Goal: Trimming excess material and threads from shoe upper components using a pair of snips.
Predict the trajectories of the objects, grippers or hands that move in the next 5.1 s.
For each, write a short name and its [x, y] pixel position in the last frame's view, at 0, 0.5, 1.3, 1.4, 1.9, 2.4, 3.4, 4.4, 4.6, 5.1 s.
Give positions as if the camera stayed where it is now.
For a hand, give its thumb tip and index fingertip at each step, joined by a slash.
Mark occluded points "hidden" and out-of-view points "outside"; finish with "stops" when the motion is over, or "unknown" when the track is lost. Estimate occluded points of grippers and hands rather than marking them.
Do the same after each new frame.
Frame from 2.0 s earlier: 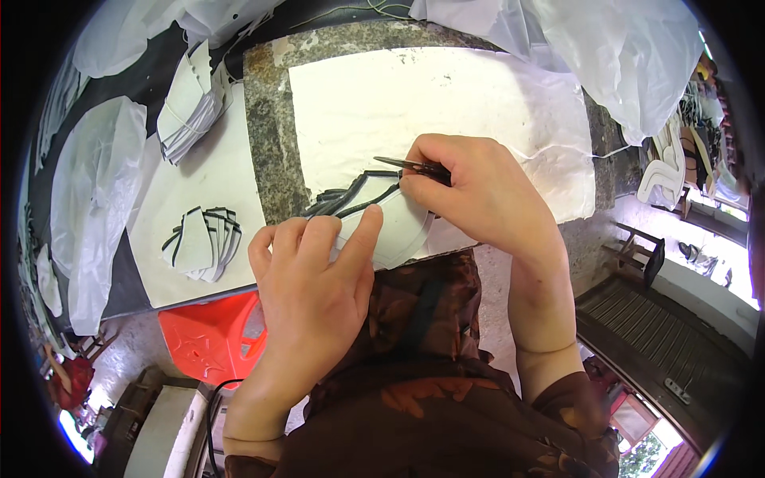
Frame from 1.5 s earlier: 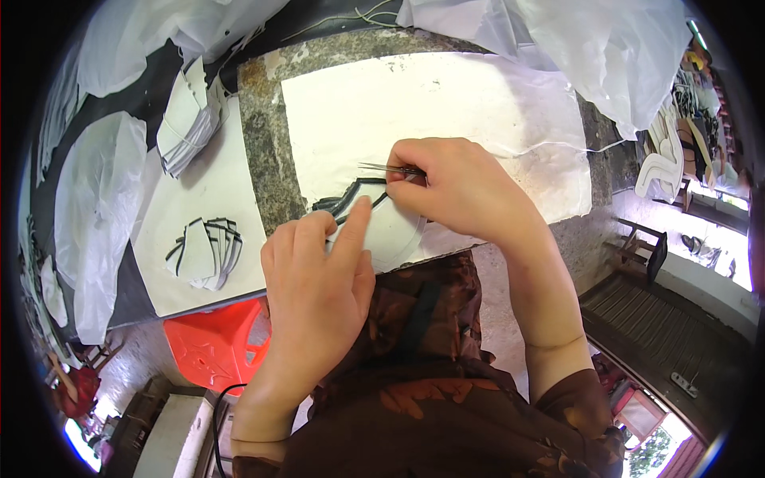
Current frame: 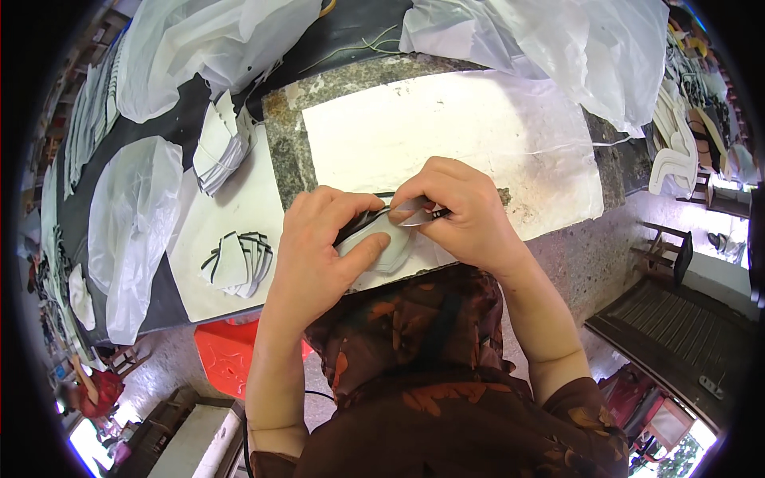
black thread snips: [423, 212] [437, 192] [402, 190] [401, 191] [402, 196] [401, 198] [433, 196] [429, 219] [392, 302] [347, 361]
grey shoe piece with black edge: [375, 235] [377, 230] [379, 229] [379, 230] [384, 234] [387, 235] [377, 229] [248, 237] [224, 239] [224, 239]
thin white tape strip: [556, 147] [554, 146] [543, 135] [543, 136] [540, 135] [543, 137] [537, 155] [542, 157] [516, 183] [479, 215]
left hand: [378, 241]/[372, 209] [373, 213]/[371, 196] [369, 211]/[368, 195] [371, 212]/[371, 195] [385, 208]/[384, 193] [387, 211]/[387, 198] [368, 210]/[373, 195] [272, 249]/[262, 221] [348, 263]/[351, 228] [290, 300]/[329, 292]
right hand: [405, 210]/[404, 202] [410, 204]/[395, 182] [405, 201]/[404, 182] [404, 201]/[404, 181] [402, 208]/[403, 186] [402, 209]/[402, 192] [405, 219]/[416, 219] [416, 231]/[408, 212] [391, 300]/[373, 284] [359, 347]/[322, 348]

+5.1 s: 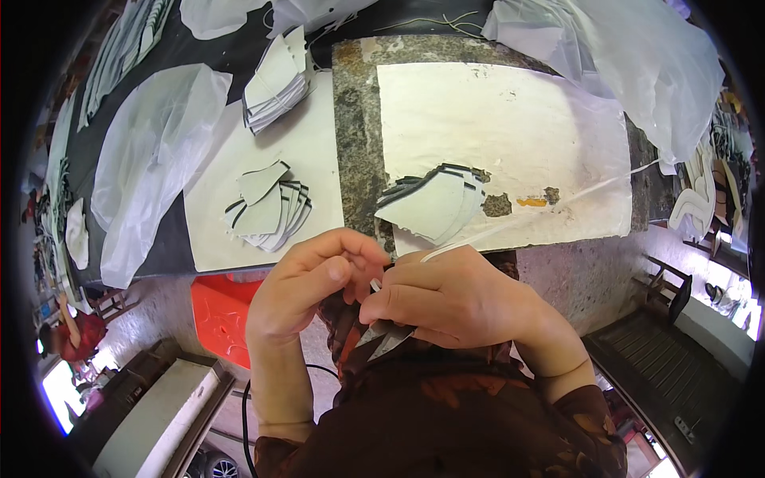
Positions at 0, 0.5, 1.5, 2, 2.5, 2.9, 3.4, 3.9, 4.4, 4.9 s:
black thread snips: [390, 335] [427, 271] [421, 199] [418, 186] [419, 180] [418, 181] [435, 167] [447, 167] [448, 171] [459, 168]
grey shoe piece with black edge: [426, 206] [426, 206] [419, 239] [419, 236] [419, 230] [415, 226] [420, 219] [425, 218] [426, 219] [435, 218]
thin white tape strip: [550, 206] [570, 185] [571, 167] [572, 166] [572, 165] [573, 166] [576, 165] [579, 164] stops
left hand: [343, 258]/[378, 257] [379, 274]/[380, 271] [394, 257]/[411, 227] [396, 256]/[413, 225] [398, 251]/[411, 223] [405, 247]/[408, 224] [409, 243]/[405, 222] [415, 235]/[400, 202] [416, 234]/[403, 200] [414, 235]/[413, 201]
right hand: [401, 320]/[368, 317] [410, 288]/[396, 257] [408, 209]/[418, 204] [409, 194]/[419, 191] [413, 190]/[424, 190] [413, 189]/[425, 188] [427, 176]/[440, 173] [436, 179]/[445, 177] [437, 179]/[445, 179] [451, 176]/[458, 173]

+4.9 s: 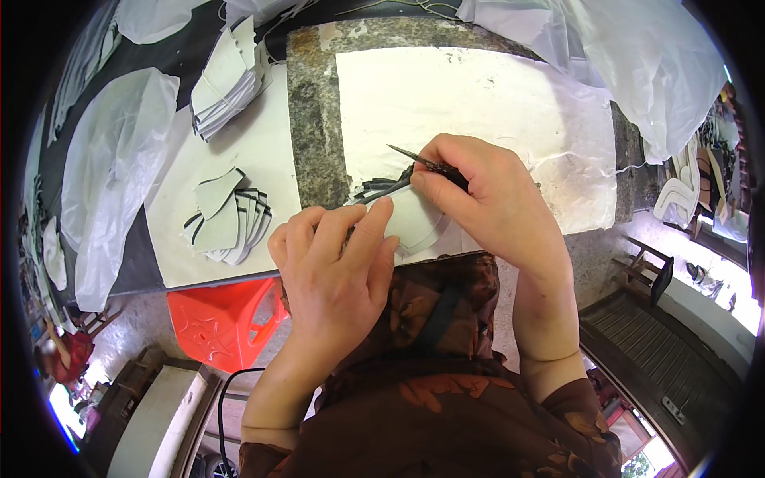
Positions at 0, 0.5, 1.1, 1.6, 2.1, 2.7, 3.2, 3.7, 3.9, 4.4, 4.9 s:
black thread snips: [433, 166] [456, 153] [451, 154] [438, 144] [471, 153] [483, 170] [482, 176] [503, 155] [448, 159] [458, 173] [466, 178]
grey shoe piece with black edge: [406, 220] [415, 215] [420, 212] [421, 212] [410, 214] [399, 222] [405, 225] [404, 200] [356, 209] [367, 213] [368, 214]
left hand: [384, 240]/[382, 205] [382, 242]/[393, 201] [376, 244]/[401, 194] [376, 242]/[403, 191] [380, 241]/[382, 188] [388, 252]/[377, 208] [359, 208]/[368, 198] [387, 237]/[383, 202] [318, 222]/[318, 202] [336, 229]/[329, 209] [333, 217]/[338, 200]
right hand: [424, 176]/[431, 171] [446, 172]/[443, 169] [438, 174]/[447, 166] [432, 165]/[443, 156] [443, 188]/[429, 163] [444, 194]/[441, 189] [440, 202]/[440, 196] [466, 171]/[459, 168] [413, 190]/[412, 185] [423, 200]/[420, 198] [427, 199]/[426, 195]

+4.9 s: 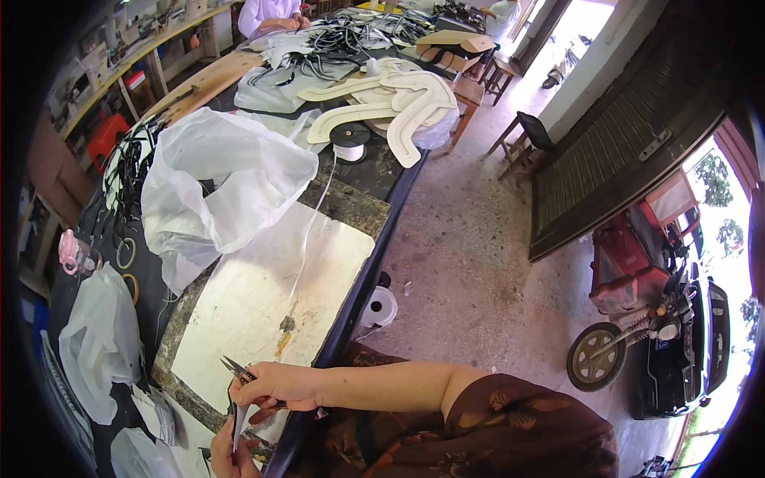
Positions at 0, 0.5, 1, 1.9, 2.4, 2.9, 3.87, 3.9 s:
black thread snips: [243, 373] [245, 383] [248, 375] [253, 361] [258, 391] [271, 307] [262, 386] [261, 386]
grey shoe piece with black edge: [239, 424] [249, 427] [251, 422] [242, 406] [230, 395] [245, 402] [266, 425] [266, 426]
grey shoe piece with black edge: hidden hidden hidden [258, 419] [235, 408] [234, 333] [224, 397] [224, 397]
thin white tape strip: [306, 241] [306, 241] [306, 241] [306, 241] [306, 241] [304, 255] [299, 283] [300, 284]
left hand: [240, 435]/[233, 427] [246, 446]/[238, 432] [246, 438]/[230, 423] [234, 418]/[230, 407] [236, 414]/[227, 405] [243, 418]/[241, 412] [258, 433]/[252, 416] [259, 434]/[252, 417]
right hand: [236, 401]/[239, 398] [243, 407]/[248, 406] [247, 399]/[249, 399] [247, 381]/[249, 381] [256, 418]/[245, 393] [258, 321]/[256, 321] [267, 374]/[250, 380] [267, 376]/[249, 381]

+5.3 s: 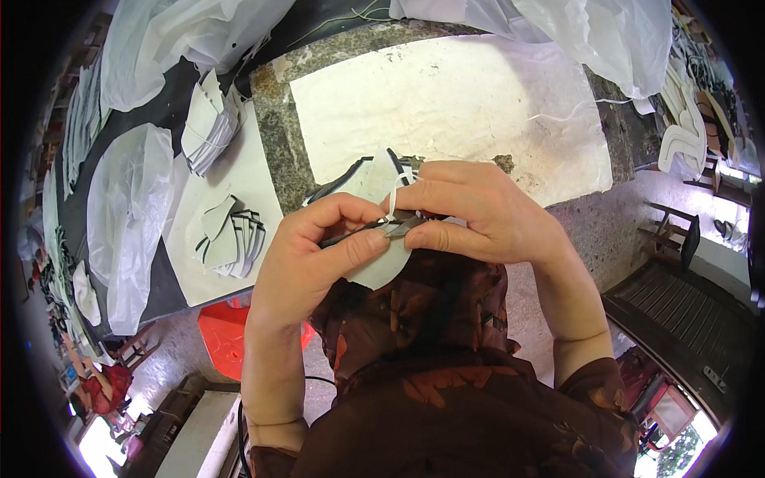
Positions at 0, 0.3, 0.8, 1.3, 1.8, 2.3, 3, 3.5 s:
black thread snips: [406, 222] [405, 221] [401, 211] [395, 201] [416, 224] [417, 227] [379, 291] [391, 271]
grey shoe piece with black edge: [380, 259] [377, 261] [381, 258] [364, 273] [218, 249] [220, 237] [208, 243] [208, 243]
thin white tape strip: [544, 117] [544, 118] [546, 121] [526, 136] [505, 152] [514, 157] [526, 164] [527, 156]
left hand: [384, 241]/[385, 224] [383, 229]/[386, 219] [384, 227]/[384, 218] [371, 239]/[372, 233] [212, 235]/[212, 225] [233, 244]/[203, 199] [375, 241]/[378, 221] [350, 283]/[341, 271]
right hand: [411, 246]/[399, 211] [409, 243]/[400, 209] [406, 224]/[398, 206] [376, 229]/[388, 222] [391, 233]/[396, 227] [395, 243]/[399, 236] [392, 289]/[390, 277] [372, 282]/[369, 259]

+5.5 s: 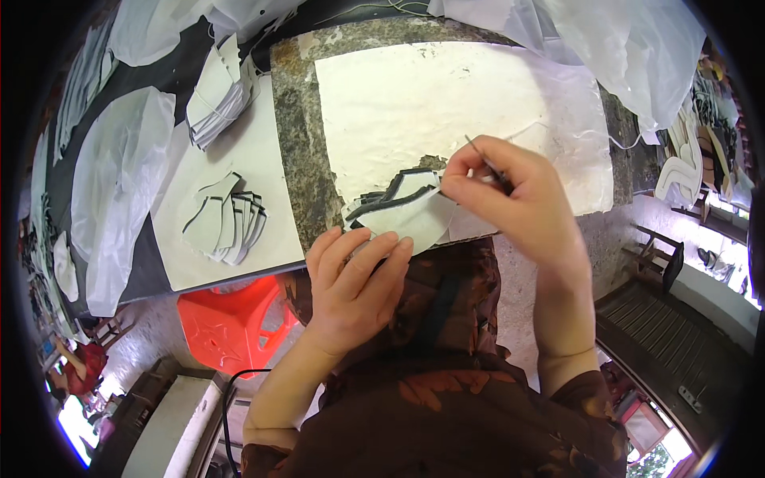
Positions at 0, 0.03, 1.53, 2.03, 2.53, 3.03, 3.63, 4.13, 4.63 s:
black thread snips: [494, 168] [489, 188] [402, 198] [407, 191] [419, 189] [441, 183] [443, 169] [466, 178] [459, 228]
grey shoe piece with black edge: [409, 219] [408, 219] [386, 229] [393, 230] [404, 227] [412, 224] [417, 222] [418, 220] [405, 257]
thin white tape strip: [532, 127] [534, 132] [553, 149] [560, 150] [562, 151] [564, 149] [565, 146] [572, 143] [585, 152]
left hand: [392, 270]/[405, 246] [394, 270]/[406, 247] [390, 272]/[409, 245] [402, 260]/[388, 233] [393, 247]/[387, 213] [390, 248]/[398, 212] [389, 256]/[417, 206] [385, 246]/[397, 197] [409, 259]/[403, 239]
right hand: [444, 201]/[447, 194] [442, 194]/[445, 190] [402, 209]/[407, 193] [406, 199]/[416, 191] [421, 198]/[426, 189] [438, 192]/[444, 184] [437, 179]/[449, 173] [444, 193]/[439, 174] [438, 252]/[431, 231]

